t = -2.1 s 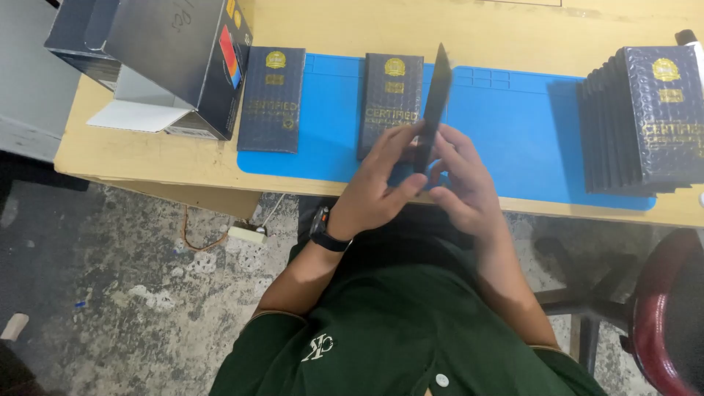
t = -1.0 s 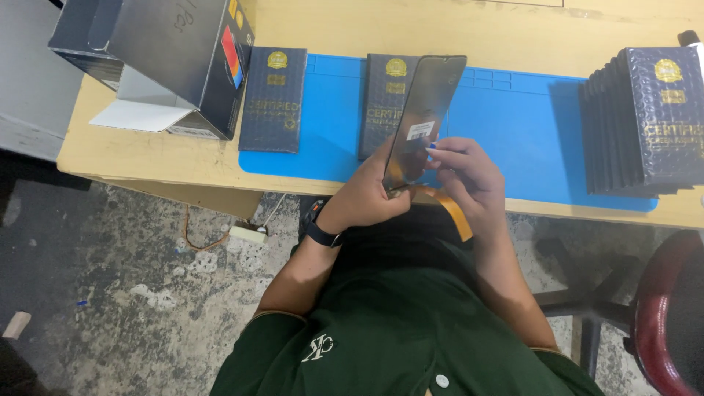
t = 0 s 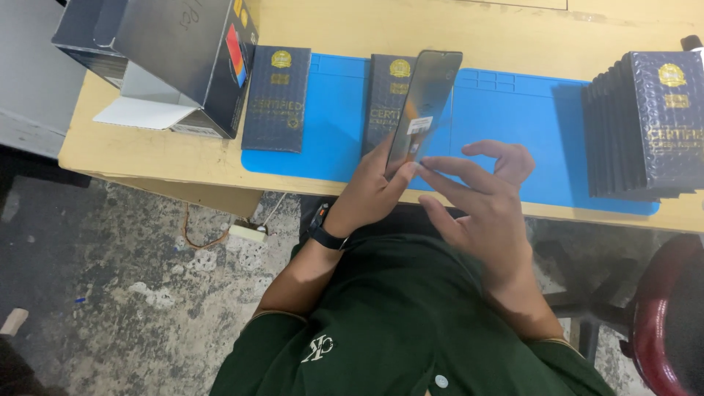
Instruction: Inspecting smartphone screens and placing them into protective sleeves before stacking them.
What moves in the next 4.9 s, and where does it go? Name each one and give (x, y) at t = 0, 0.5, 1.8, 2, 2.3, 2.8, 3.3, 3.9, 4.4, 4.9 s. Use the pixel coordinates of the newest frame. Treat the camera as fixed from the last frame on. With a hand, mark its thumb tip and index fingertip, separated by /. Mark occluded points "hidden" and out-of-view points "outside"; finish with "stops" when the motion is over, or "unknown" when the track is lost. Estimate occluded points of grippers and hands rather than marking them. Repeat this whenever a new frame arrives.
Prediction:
left hand: (416, 160)/(420, 121) (422, 164)/(425, 129) (419, 166)/(422, 128) (418, 165)/(421, 129) (416, 163)/(421, 130) (418, 166)/(425, 137) (419, 168)/(424, 135) (419, 168)/(425, 134) (420, 168)/(427, 143) (421, 170)/(426, 142)
right hand: (418, 198)/(414, 174) (448, 155)/(440, 145) (434, 136)/(418, 124) (431, 142)/(420, 122) (414, 153)/(424, 107) (421, 141)/(422, 116) (425, 143)/(422, 120) (430, 143)/(425, 124) (428, 145)/(426, 134) (429, 146)/(432, 140)

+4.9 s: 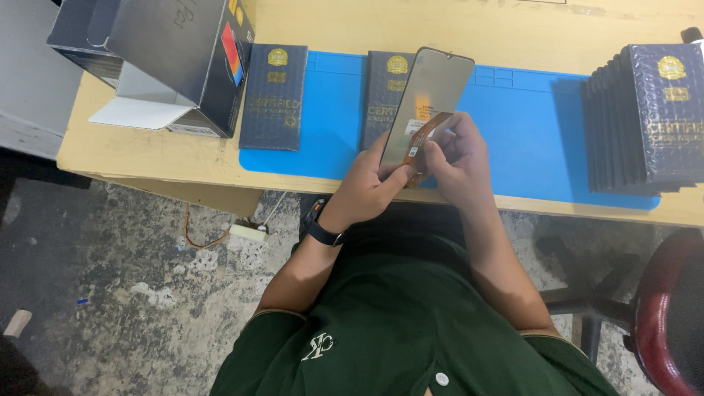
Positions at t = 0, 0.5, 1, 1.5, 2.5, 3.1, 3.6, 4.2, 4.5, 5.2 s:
left hand: (418, 168)/(423, 139) (417, 187)/(418, 132) (410, 184)/(417, 136) stops
right hand: (426, 143)/(429, 137) (428, 140)/(426, 133) (430, 144)/(422, 128) (424, 142)/(421, 128) (429, 140)/(419, 120) (430, 140)/(418, 120) (433, 139)/(420, 117) (432, 140)/(417, 120) (427, 141)/(418, 124) (429, 137)/(423, 130)

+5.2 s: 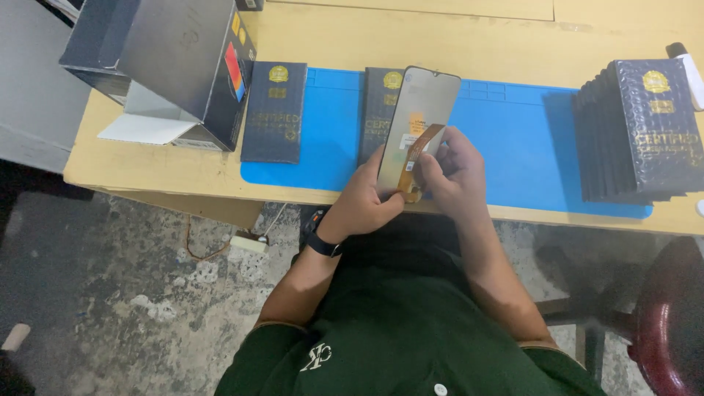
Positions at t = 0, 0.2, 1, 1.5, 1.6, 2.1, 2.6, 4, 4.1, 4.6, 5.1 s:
smartphone screen with orange flex cable: (418, 134) (418, 135) (417, 134) (370, 108) (371, 107) (370, 110) (369, 110) (524, 137) (526, 136) (524, 137) (531, 139)
dark bubble sleeve with gold print: (378, 112) (378, 112) (378, 112) (378, 112) (378, 112) (378, 112) (378, 112) (378, 112) (378, 112) (389, 118) (378, 143)
left hand: (405, 195)/(413, 145) (405, 196)/(413, 145) (407, 198)/(413, 149) (388, 168)/(373, 119) (390, 169)/(372, 120) (388, 172)/(369, 120) (388, 174)/(369, 121) (419, 183)/(416, 143) (410, 174)/(415, 147) (412, 168)/(406, 157) (313, 128)/(323, 118)
right hand: (423, 149)/(418, 143) (425, 149)/(417, 143) (430, 157)/(413, 142) (387, 188)/(412, 113) (384, 186)/(409, 115) (393, 180)/(408, 120) (398, 178)/(408, 119) (513, 167)/(518, 128) (511, 169)/(516, 126) (512, 169)/(514, 128) (516, 174)/(525, 133)

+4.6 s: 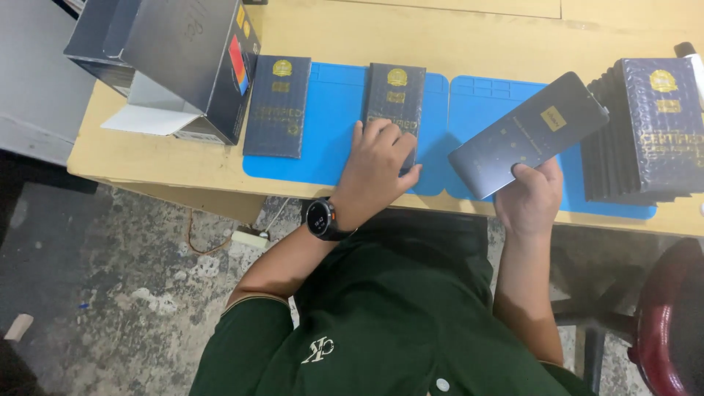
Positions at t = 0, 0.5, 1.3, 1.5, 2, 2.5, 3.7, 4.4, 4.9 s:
smartphone screen with orange flex cable: (528, 135) (535, 137) (531, 140) (533, 140) (532, 139) (531, 139) (456, 128) (544, 123) (531, 118)
dark bubble sleeve with gold print: (394, 113) (382, 138) (381, 143) (382, 144) (383, 141) (389, 140) (396, 140) (399, 149) (395, 148)
left hand: (415, 165)/(409, 153) (317, 122)/(327, 113) (399, 168)/(431, 145) (405, 164)/(439, 139) (418, 162)/(465, 124) (414, 162)/(445, 142) (415, 163)/(398, 97) (423, 180)/(419, 113) (420, 176)/(422, 118)
right hand: (515, 167)/(519, 126) (520, 172)/(529, 131) (516, 174)/(527, 125) (518, 174)/(528, 126) (517, 174)/(525, 123) (517, 173)/(524, 124) (451, 172)/(447, 131) (520, 157)/(533, 120) (503, 159)/(509, 124)

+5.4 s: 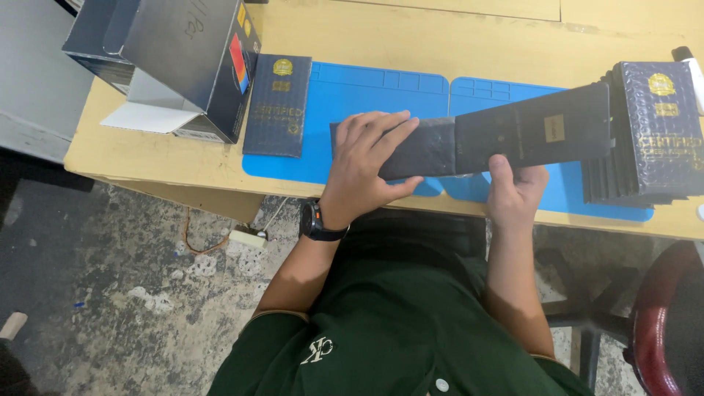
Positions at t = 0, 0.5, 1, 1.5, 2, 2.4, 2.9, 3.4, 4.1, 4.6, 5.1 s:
smartphone screen with orange flex cable: (528, 130) (515, 149) (496, 158) (487, 141) hidden hidden hidden hidden hidden hidden hidden
dark bubble sleeve with gold print: (398, 148) (395, 149) (397, 154) (393, 147) (403, 148) (424, 147) (433, 184) (427, 191) (432, 195) stops
left hand: (422, 177)/(420, 121) (426, 177)/(421, 129) (423, 177)/(432, 133) (423, 167)/(418, 123) (424, 173)/(425, 126) (439, 174)/(452, 124) (427, 172)/(431, 134) (424, 180)/(421, 139) (426, 185)/(440, 155) (427, 191)/(434, 162) (431, 192)/(433, 176)
right hand: (497, 159)/(502, 135) (486, 171)/(478, 131) (479, 179)/(502, 111) (521, 172)/(529, 134) (456, 175)/(462, 142) (463, 173)/(474, 141) (495, 152)/(524, 113) (482, 160)/(466, 150) (466, 157)/(475, 135) (457, 161)/(457, 158) (451, 163)/(458, 168)

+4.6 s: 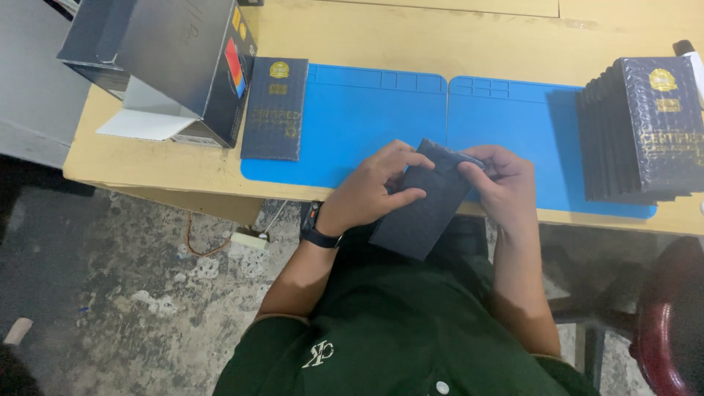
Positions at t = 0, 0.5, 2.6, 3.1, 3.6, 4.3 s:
dark bubble sleeve with gold print: (427, 199) (430, 200) (684, 112) stops
dark bubble sleeve with gold print: (274, 109) (274, 109) (274, 109) (265, 93) (329, 107) (453, 142)
left hand: (426, 193)/(432, 164) (430, 194)/(431, 178) (440, 272)/(455, 264) (320, 131)/(311, 119) (346, 151)/(352, 128) (399, 157)/(387, 101)
right hand: (456, 161)/(456, 158) (450, 164)/(457, 168) (622, 126)/(676, 98) (456, 168)/(452, 158) (445, 175)/(449, 145) (477, 155)/(487, 144)

